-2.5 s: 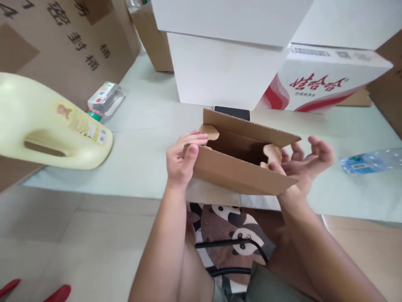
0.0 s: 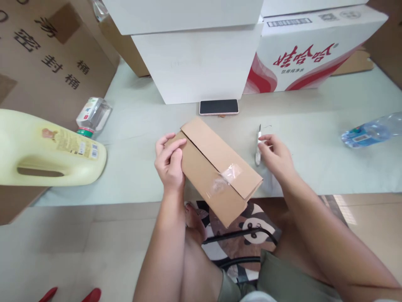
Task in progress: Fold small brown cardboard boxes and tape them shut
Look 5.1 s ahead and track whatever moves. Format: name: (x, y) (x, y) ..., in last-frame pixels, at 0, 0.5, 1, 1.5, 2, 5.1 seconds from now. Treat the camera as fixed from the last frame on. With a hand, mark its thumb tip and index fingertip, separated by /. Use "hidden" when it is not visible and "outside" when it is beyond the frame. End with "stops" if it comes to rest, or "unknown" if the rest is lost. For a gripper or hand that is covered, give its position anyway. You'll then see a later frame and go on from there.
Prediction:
small brown cardboard box: (215, 168) (221, 156) (221, 156) (221, 156) (217, 145) (217, 162)
white utility knife: (258, 148) (312, 126) (307, 154) (299, 194) (269, 186) (254, 122)
right hand: (258, 145)/(255, 141) (309, 137)/(287, 118) unknown

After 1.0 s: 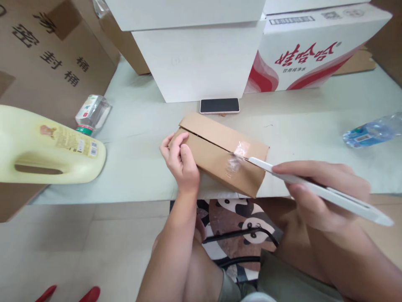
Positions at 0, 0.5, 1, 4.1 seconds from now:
small brown cardboard box: (222, 154) (222, 155) (218, 143) (218, 161)
white utility knife: (311, 152) (304, 192) (271, 185) (255, 120)

